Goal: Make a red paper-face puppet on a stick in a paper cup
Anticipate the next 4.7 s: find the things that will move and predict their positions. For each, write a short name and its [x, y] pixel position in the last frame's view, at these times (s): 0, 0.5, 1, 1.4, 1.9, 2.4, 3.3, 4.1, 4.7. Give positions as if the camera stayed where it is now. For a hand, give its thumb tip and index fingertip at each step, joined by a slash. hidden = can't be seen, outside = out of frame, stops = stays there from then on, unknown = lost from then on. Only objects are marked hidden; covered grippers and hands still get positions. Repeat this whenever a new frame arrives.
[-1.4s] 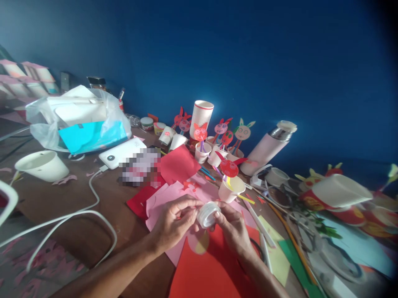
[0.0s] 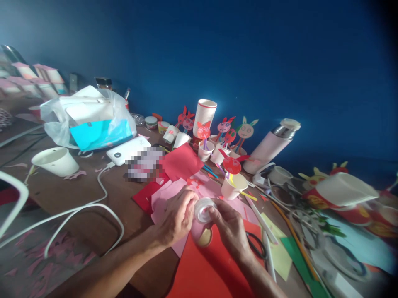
left hand: [193, 201]/[196, 206] [197, 200]/[198, 208] [196, 199]/[202, 199] [197, 205]/[205, 205] [196, 204]/[200, 209] [192, 203]/[197, 208] [193, 189]/[194, 196] [198, 194]/[202, 199] [198, 195]/[203, 199]
right hand: [210, 207]/[205, 207] [210, 207]/[204, 209] [212, 207]/[206, 210] [213, 206]/[208, 208] [209, 210]/[202, 210] [209, 206]/[203, 217] [211, 202]/[201, 201] [209, 210]/[206, 203] [216, 208]/[210, 208]

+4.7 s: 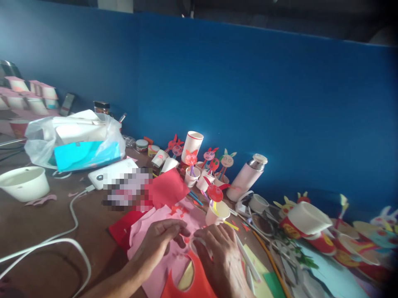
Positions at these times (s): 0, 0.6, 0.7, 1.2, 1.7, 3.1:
clear tape roll: [196, 243] hidden hidden hidden [196, 256] hidden
left hand: [183, 225]/[188, 229] [179, 228]/[184, 226] [180, 225]/[185, 228] [189, 237]/[185, 246] [191, 249]/[189, 243] [181, 249]/[185, 253]
right hand: [200, 240]/[195, 240] [201, 239]/[196, 237] [203, 241]/[197, 240] [199, 251]/[192, 250] [199, 254]/[195, 253] [196, 249]/[194, 255]

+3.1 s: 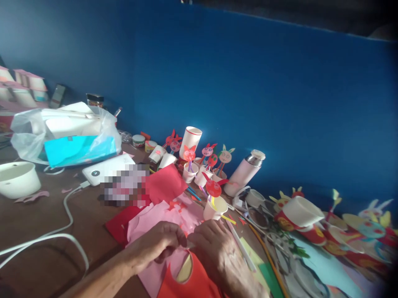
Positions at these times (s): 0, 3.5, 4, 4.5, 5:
clear tape roll: hidden [184, 218] [175, 218] [166, 219] [166, 219]
left hand: [179, 244]/[184, 247] [180, 216]/[175, 222] [175, 204]/[175, 205] [204, 202]/[204, 204] [218, 213]/[221, 214]

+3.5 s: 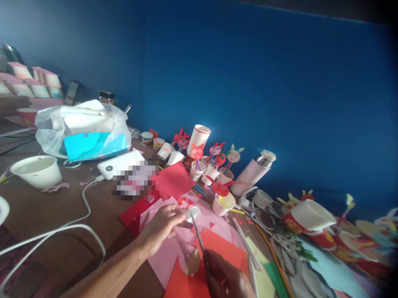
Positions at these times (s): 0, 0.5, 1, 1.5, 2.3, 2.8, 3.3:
clear tape roll: [193, 214] [184, 214] [175, 214] stops
black-handled scissors: hidden [206, 247] [210, 251] [215, 248] stops
small pink paper face cutout: hidden hidden hidden [229, 218] [217, 225] [211, 228] [198, 237]
left hand: [189, 213]/[184, 218] [186, 202]/[185, 202] [214, 201]/[214, 203] [228, 212]/[231, 214] [203, 202]/[210, 202] [209, 216]/[207, 207] [198, 231]/[197, 212]

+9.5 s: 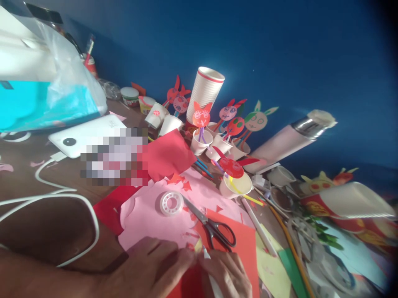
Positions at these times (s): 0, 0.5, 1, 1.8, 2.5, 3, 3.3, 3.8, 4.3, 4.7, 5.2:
white marker pen: hidden [216, 268] [221, 275] [204, 274] [231, 264] [219, 262] [220, 265] [225, 269] [223, 254] [222, 250] [210, 266]
small pink paper face cutout: [197, 255] [196, 238] [197, 234] [194, 237] [194, 239] [193, 238] [194, 238] [194, 239] [191, 239] [188, 239] [203, 233]
left hand: [171, 290]/[191, 251] [166, 265]/[190, 232] [173, 257]/[195, 228] [164, 263]/[189, 234] [162, 259]/[190, 235] [163, 259]/[191, 235] [162, 260]/[189, 237] [161, 260]/[189, 237] unknown

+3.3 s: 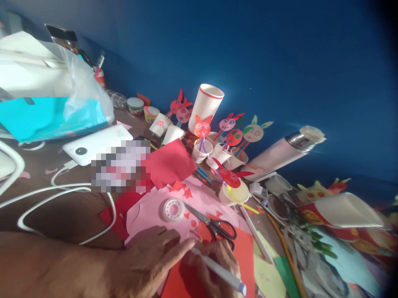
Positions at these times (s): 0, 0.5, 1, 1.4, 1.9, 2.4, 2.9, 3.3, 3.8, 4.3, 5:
white marker pen: [219, 270] [223, 273] [222, 259] [221, 256] [209, 270] stops
small pink paper face cutout: [195, 244] [195, 245] [192, 245] [189, 245] [204, 239] [220, 233] [238, 226] [263, 216] [255, 215] [252, 213] [253, 208]
right hand: [202, 253]/[204, 258] [204, 253]/[207, 263] [221, 249]/[208, 235] [232, 245]/[216, 237] [194, 243]/[189, 237] [206, 239]/[203, 244] [248, 228]/[241, 227] [276, 214]/[268, 213] [263, 213]/[256, 211] [261, 213]/[252, 212] [256, 211]/[256, 216]

